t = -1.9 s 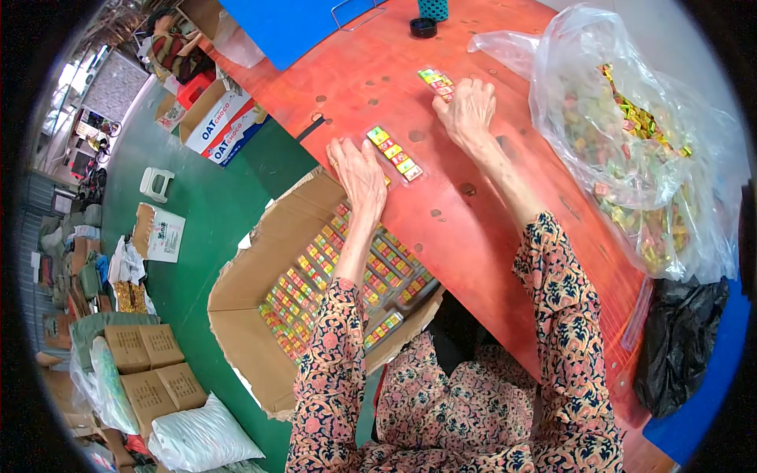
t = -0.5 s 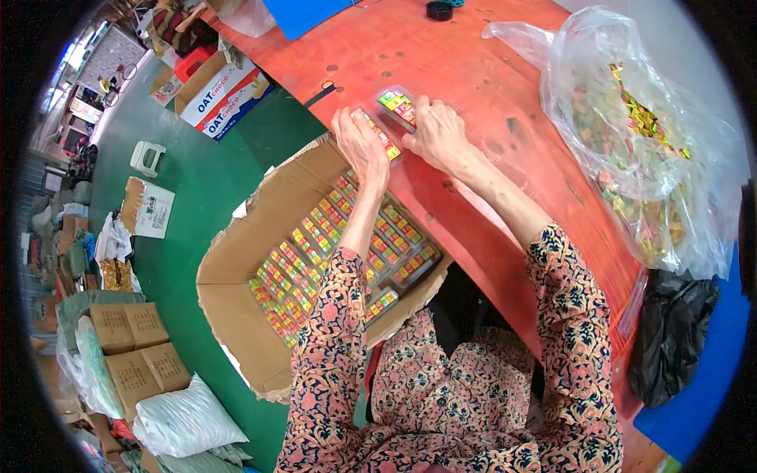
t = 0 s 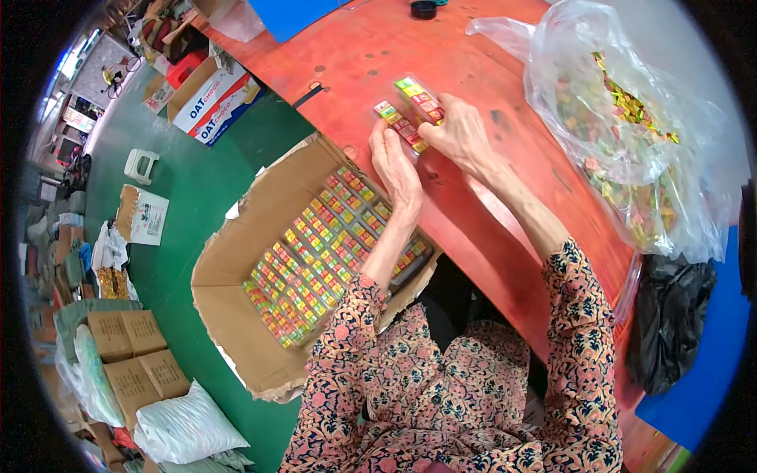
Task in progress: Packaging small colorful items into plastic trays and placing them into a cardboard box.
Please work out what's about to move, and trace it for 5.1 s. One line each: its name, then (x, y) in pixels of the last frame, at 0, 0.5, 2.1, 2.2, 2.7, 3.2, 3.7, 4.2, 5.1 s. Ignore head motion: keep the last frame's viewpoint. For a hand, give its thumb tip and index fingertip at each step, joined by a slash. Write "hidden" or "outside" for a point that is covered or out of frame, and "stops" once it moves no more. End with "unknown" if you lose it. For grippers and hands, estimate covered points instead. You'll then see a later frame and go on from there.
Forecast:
clear tray filled with colorful candies: (401, 128) (393, 124) (455, 163) (456, 164) (454, 167) (454, 170) (425, 173) (303, 220) (319, 208)
clear tray filled with colorful candies: (421, 102) (395, 114) (457, 155) (458, 155) (457, 156) (456, 158) (424, 163) (298, 216) (317, 205)
left hand: (381, 131)/(380, 119) (371, 134)/(356, 117) (430, 187)/(440, 142) (430, 187)/(439, 142) (433, 189)/(439, 148) (425, 182)/(427, 153) (393, 193)/(391, 167) (300, 244)/(288, 235) (333, 214)/(324, 221)
right hand: (426, 123)/(436, 111) (406, 142)/(420, 110) (496, 153)/(488, 129) (502, 145)/(491, 129) (497, 140)/(485, 132) (511, 142)/(498, 133) (500, 148)/(491, 137) (496, 151)/(490, 137) (494, 155)/(486, 143)

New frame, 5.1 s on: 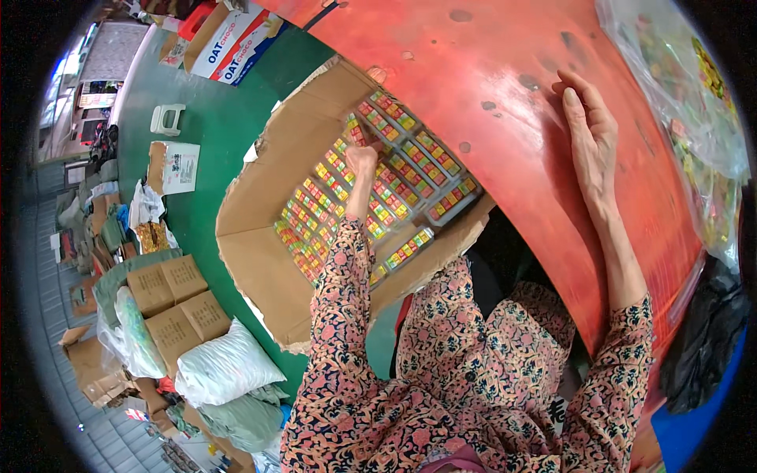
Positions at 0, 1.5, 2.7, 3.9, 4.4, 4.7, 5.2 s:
clear tray filled with colorful candies: (358, 137) (381, 135) hidden hidden hidden hidden hidden
clear tray filled with colorful candies: (356, 135) (380, 132) hidden hidden hidden hidden hidden
large clear plastic bag of candies: (684, 106) (684, 106) (716, 121) (706, 105) (715, 126) (699, 112) (714, 139)
left hand: (375, 144)/(365, 151) (373, 134)/(381, 130) (604, 103)/(596, 92) (652, 77)/(634, 67) unknown

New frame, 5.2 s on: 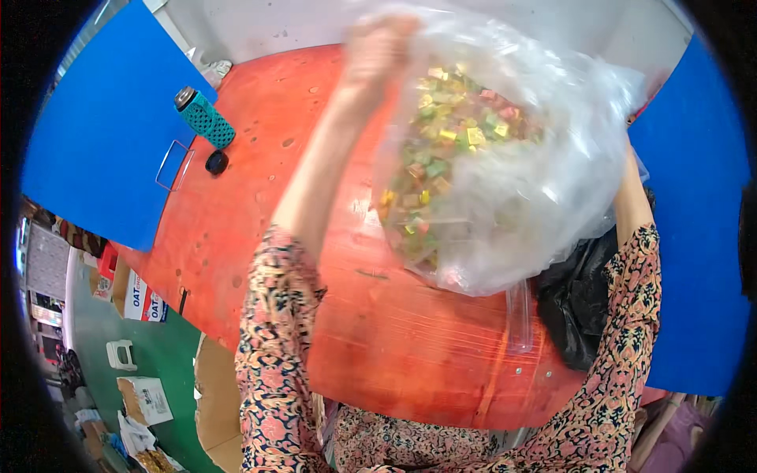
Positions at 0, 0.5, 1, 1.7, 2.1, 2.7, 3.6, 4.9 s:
large clear plastic bag of candies: (497, 154) (477, 151) (463, 158) (488, 148) (470, 141) (468, 152) stops
black plastic bag: (577, 296) (577, 296) (577, 296) (577, 296) (577, 296) (577, 296) (591, 255) (601, 263)
left hand: (419, 28)/(425, 37) (244, 112)/(241, 106) (411, 258)/(407, 194) (413, 162)/(404, 126) (434, 215)/(427, 150) (421, 234)/(437, 198) (471, 287)/(486, 268) (561, 224)/(564, 186)
right hand: (571, 44)/(575, 52) (540, 8)/(545, 12) (491, 168)/(485, 130) (486, 143)/(487, 110) (509, 80)/(504, 70) (632, 168)/(629, 167) (591, 199)/(592, 196) (584, 181)/(580, 183)

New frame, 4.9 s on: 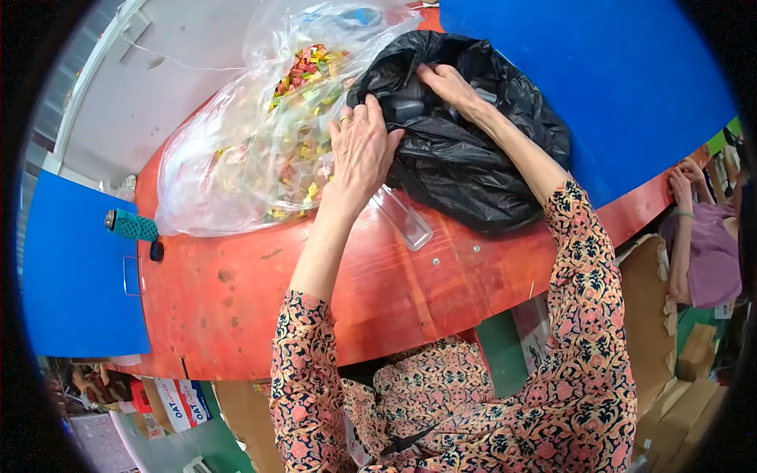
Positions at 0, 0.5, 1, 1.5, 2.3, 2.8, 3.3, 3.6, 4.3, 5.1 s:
stack of empty clear plastic trays: hidden (452, 103) (467, 74) (311, 231) (239, 315) (227, 323) (223, 333) (222, 352) (215, 348) (211, 354)
empty clear plastic tray: hidden hidden hidden hidden hidden (214, 267) (214, 267) (214, 267) (212, 277) (206, 281)
empty clear plastic tray: hidden hidden hidden hidden hidden hidden hidden (227, 299) (223, 296) (211, 299)
left hand: (398, 132)/(370, 97) (389, 149)/(358, 106) (394, 145)/(383, 109) (288, 249)/(330, 230) (229, 322)/(251, 307) (221, 330)/(237, 314) (218, 339)/(229, 325) (215, 357)/(232, 346) (208, 354)/(224, 339) (212, 358)/(215, 346)
right hand: (414, 77)/(421, 82) (439, 99)/(442, 90) (496, 49)/(489, 52) (315, 182)/(318, 158) (225, 305)/(240, 308) (209, 309)/(226, 303) (206, 327)/(219, 324) (238, 321)/(238, 309) (229, 296)/(224, 286) (202, 352)/(213, 353)

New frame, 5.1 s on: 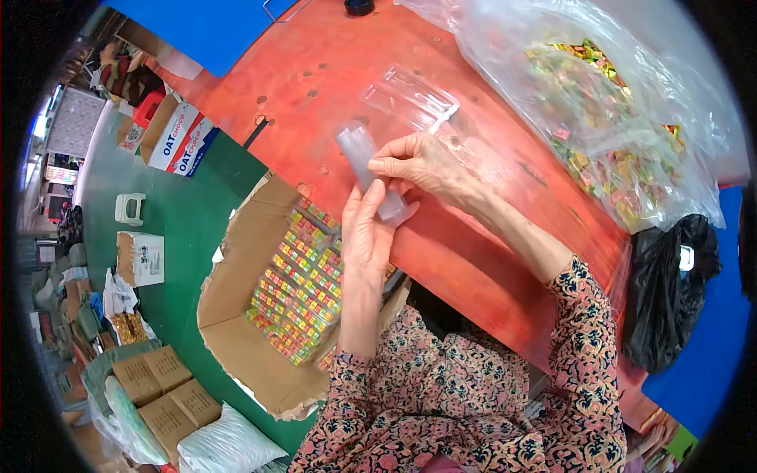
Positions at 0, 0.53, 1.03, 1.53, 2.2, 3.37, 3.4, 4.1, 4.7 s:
stack of empty clear plastic trays: (371, 171) (343, 183) (348, 187) (305, 202) (315, 201) (302, 227) (301, 227) (308, 147) (377, 179)
empty clear plastic tray: (422, 92) (422, 92) (422, 92) (422, 92) (422, 92) (422, 92) (422, 92) (423, 79) (424, 77)
empty clear plastic tray: (402, 109) (402, 109) (402, 109) (402, 109) (402, 109) (402, 109) (402, 109) (403, 100) (408, 92)
empty clear plastic tray: hidden (376, 132) (380, 142) (380, 142) (380, 142) (380, 142) (380, 142) (384, 119) (392, 115)
empty clear plastic tray: hidden hidden hidden (342, 156) (357, 136) stops
empty clear plastic tray: hidden hidden hidden hidden hidden (335, 180) (334, 180) (346, 162) (346, 162)
left hand: (377, 181)/(378, 165) (344, 184)/(350, 174) (335, 195)/(357, 182) (308, 206)/(319, 196) (312, 218)/(332, 205) (297, 236)/(307, 222) (298, 235)/(307, 221) (322, 141)/(318, 143) (389, 203)/(397, 185)
right hand: (371, 164)/(374, 172) (367, 148)/(370, 146) (351, 212)/(355, 202) (354, 176)/(357, 171) (333, 237)/(339, 222) (339, 206)/(347, 197) (339, 205)/(347, 195) (381, 128)/(397, 87) (388, 194)/(384, 195)

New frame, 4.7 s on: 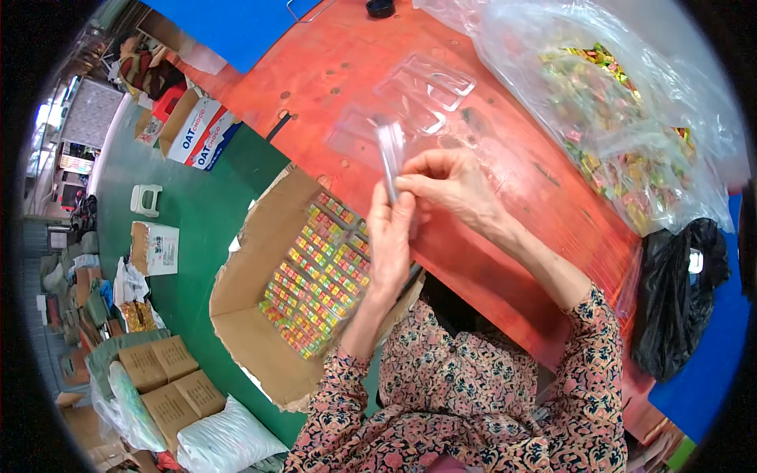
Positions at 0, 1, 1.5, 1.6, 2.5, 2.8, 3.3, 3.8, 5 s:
stack of empty clear plastic trays: (393, 166) (458, 195) (442, 208) (446, 211) (372, 214) (384, 211) (412, 213) (430, 220) (417, 221)
empty clear plastic tray: hidden hidden hidden hidden hidden hidden (444, 211) (489, 179) (489, 179)
left hand: (404, 187)/(413, 173) (444, 198)/(469, 194) (435, 210)/(453, 205) (439, 212)/(454, 206) (363, 218)/(381, 207) (380, 216)/(395, 203) (410, 216)/(419, 205) (427, 225)/(437, 217) (420, 238)/(430, 223)
right hand: (403, 180)/(400, 182) (471, 214)/(473, 210) (506, 184)/(510, 180) (504, 188)/(506, 184) (428, 122)/(408, 110) (409, 224)/(416, 211) (456, 231)/(457, 222) (455, 247)/(463, 239) (434, 267)/(437, 251)

